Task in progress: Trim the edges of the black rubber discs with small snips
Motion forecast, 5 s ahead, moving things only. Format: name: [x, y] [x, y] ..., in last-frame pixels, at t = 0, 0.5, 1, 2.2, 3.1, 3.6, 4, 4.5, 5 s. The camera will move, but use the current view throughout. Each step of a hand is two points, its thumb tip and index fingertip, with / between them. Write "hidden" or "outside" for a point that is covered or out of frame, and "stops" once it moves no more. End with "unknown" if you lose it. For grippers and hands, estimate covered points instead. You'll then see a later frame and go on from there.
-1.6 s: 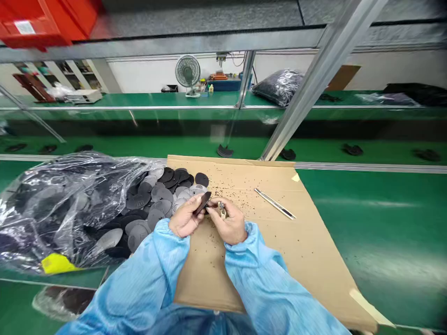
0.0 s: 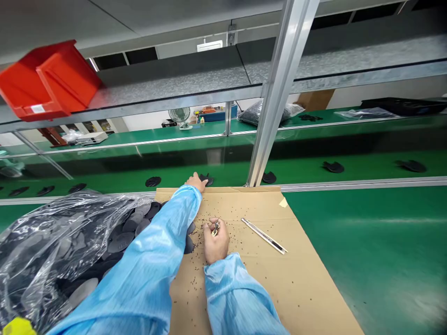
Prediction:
small metal snips: [216, 228] [214, 227] [197, 237] [190, 245] [192, 241] [189, 249] [185, 254] [186, 256] [203, 235]
notched black rubber disc: [205, 180] [201, 175] [156, 233] [164, 237] [163, 234] [165, 236] [166, 247] [169, 249] [168, 235]
left hand: [207, 181]/[197, 175] [202, 180]/[201, 178] [162, 232]/[160, 232] [167, 237]/[168, 235] [165, 233]/[165, 227] [163, 233]/[166, 225] [169, 238]/[173, 231] [170, 239]/[176, 234] [165, 233]/[167, 227]
right hand: [207, 224]/[209, 221] [204, 226]/[212, 217] [191, 238]/[192, 224] [186, 246]/[186, 233] [191, 246]/[186, 236] [185, 253]/[183, 239] [184, 258]/[180, 243] [190, 262]/[182, 249] [191, 239]/[192, 226]

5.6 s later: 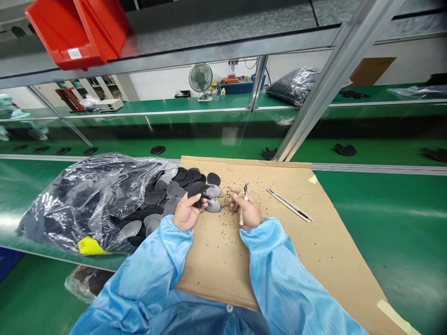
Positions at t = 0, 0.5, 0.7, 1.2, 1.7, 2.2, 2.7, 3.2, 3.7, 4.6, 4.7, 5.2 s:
small metal snips: [244, 195] [217, 201] [235, 201] [235, 201] [230, 202] [232, 200] [228, 207] [228, 207] [241, 194] [247, 193] [248, 193] [240, 191]
notched black rubber disc: [198, 193] [192, 189] [197, 192] [207, 199] [208, 204] [208, 203] [211, 204] [209, 201] [183, 146] [181, 149] stops
thin black rubber disc: [213, 205] [210, 201] [223, 197] [221, 198] [218, 203] [215, 204] [212, 202] [210, 200] [187, 144] hidden hidden hidden
notched black rubber disc: [269, 154] [269, 154] [269, 154] [269, 154] [269, 154] [269, 154] [269, 154] [269, 154] [269, 154] [275, 140] [276, 136] [208, 194]
left hand: [201, 195]/[197, 191] [194, 188]/[191, 186] [202, 192]/[198, 189] [213, 201]/[213, 193] [215, 204]/[215, 197] [214, 205]/[213, 198] [211, 200]/[215, 197] [213, 200]/[210, 196] [190, 149]/[189, 141] [252, 151]/[248, 147] [247, 147]/[244, 145] [202, 183]/[199, 181]
right hand: [234, 194]/[231, 190] [214, 205]/[213, 196] [224, 198]/[225, 196] [222, 200]/[226, 200] [218, 202]/[220, 197] [217, 202]/[222, 202] [218, 205]/[215, 203] [221, 203]/[217, 198] [233, 188]/[233, 187] [241, 188]/[242, 187] [240, 188]/[244, 186] [230, 188]/[234, 183]

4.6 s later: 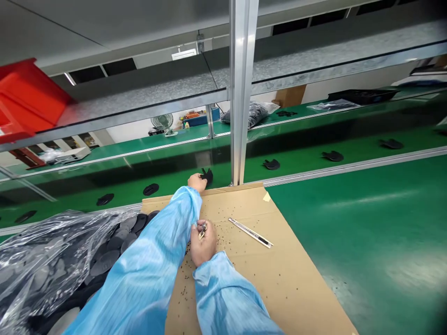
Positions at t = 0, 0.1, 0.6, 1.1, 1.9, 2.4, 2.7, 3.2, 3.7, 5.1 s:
small metal snips: [202, 231] [204, 230] [193, 231] [177, 251] [176, 254] [177, 254] [182, 248] [178, 251] [172, 257] [179, 238]
notched black rubber disc: [207, 177] [199, 177] [120, 263] [115, 269] [121, 267] [124, 265] [125, 259] [134, 261] [129, 266] [120, 256]
left hand: [208, 181]/[205, 177] [200, 179]/[198, 177] [146, 235]/[148, 231] [149, 246]/[151, 235] [150, 246]/[152, 236] [152, 246]/[152, 234] [152, 247]/[152, 234] [155, 247]/[157, 239] [153, 244]/[157, 238] [144, 238]/[146, 233]
right hand: [195, 226]/[197, 225] [195, 226]/[200, 222] [181, 231]/[188, 223] [174, 254]/[171, 234] [175, 257]/[170, 242] [179, 258]/[170, 244] [179, 251]/[175, 238] [177, 255]/[172, 241] [175, 262]/[169, 246] [179, 243]/[175, 230]

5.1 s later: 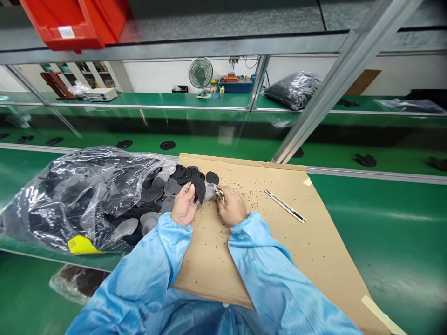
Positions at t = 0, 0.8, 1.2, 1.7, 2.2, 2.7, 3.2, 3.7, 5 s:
small metal snips: [220, 195] [209, 193] [211, 191] [241, 197] [235, 198] [233, 199] [234, 200] [232, 199] [243, 193]
notched black rubber disc: [198, 190] [193, 187] [193, 186] [201, 189] [203, 194] [205, 197] [208, 202] [208, 201] [194, 148]
thin black rubber disc: hidden [208, 200] [213, 199] [226, 200] [218, 195] [214, 199] [217, 204] [216, 203] [195, 147]
left hand: [196, 185]/[194, 182] [196, 187]/[194, 190] [196, 187]/[195, 190] [208, 194]/[206, 190] [213, 197]/[208, 192] [214, 199]/[210, 191] [216, 203]/[216, 196] [216, 201]/[216, 193] [199, 153]/[197, 145]
right hand: [220, 199]/[216, 187] [213, 197]/[206, 189] [218, 197]/[212, 190] [229, 201]/[230, 194] [224, 198]/[226, 198] [221, 199]/[222, 196] [216, 202]/[223, 197] [216, 200]/[221, 198] [236, 187]/[236, 186]

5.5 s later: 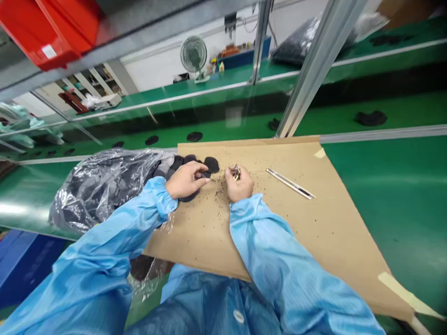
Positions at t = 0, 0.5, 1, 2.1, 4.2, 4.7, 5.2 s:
small metal snips: [236, 173] [238, 175] [253, 172] [236, 174] hidden [219, 181] [217, 185]
notched black rubber disc: [275, 125] [275, 125] [275, 125] [275, 125] hidden [204, 184] [195, 178]
thin black rubber disc: hidden hidden hidden [197, 177] [219, 198] stops
left hand: [210, 184]/[209, 171] [202, 265]/[210, 223] [214, 180]/[211, 165] [193, 171]/[195, 174] [202, 174]/[211, 179] [203, 183]/[208, 177] [202, 180]/[201, 181]
right hand: [227, 172]/[228, 170] [228, 172]/[230, 171] [244, 167]/[243, 169] [226, 174]/[236, 167] unknown

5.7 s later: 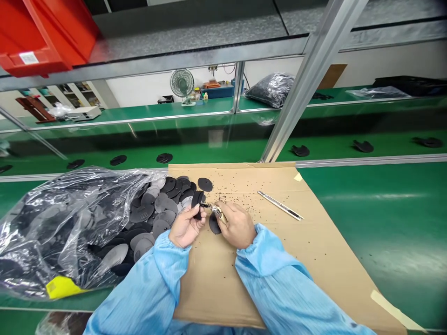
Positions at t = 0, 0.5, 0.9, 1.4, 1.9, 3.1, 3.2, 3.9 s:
small metal snips: [217, 210] [216, 211] [216, 211] [217, 209] [222, 213] [210, 223] [210, 223] [211, 219]
notched black rubber disc: [198, 204] [197, 204] [198, 204] [197, 203] [195, 201] [199, 215] [199, 215] [201, 211]
right hand: [219, 214]/[214, 206] [220, 215]/[215, 205] [223, 216]/[215, 205] [222, 216]/[214, 206] [218, 215]/[214, 210] [215, 227]/[206, 214] [215, 227]/[206, 214] [217, 223]/[209, 212]

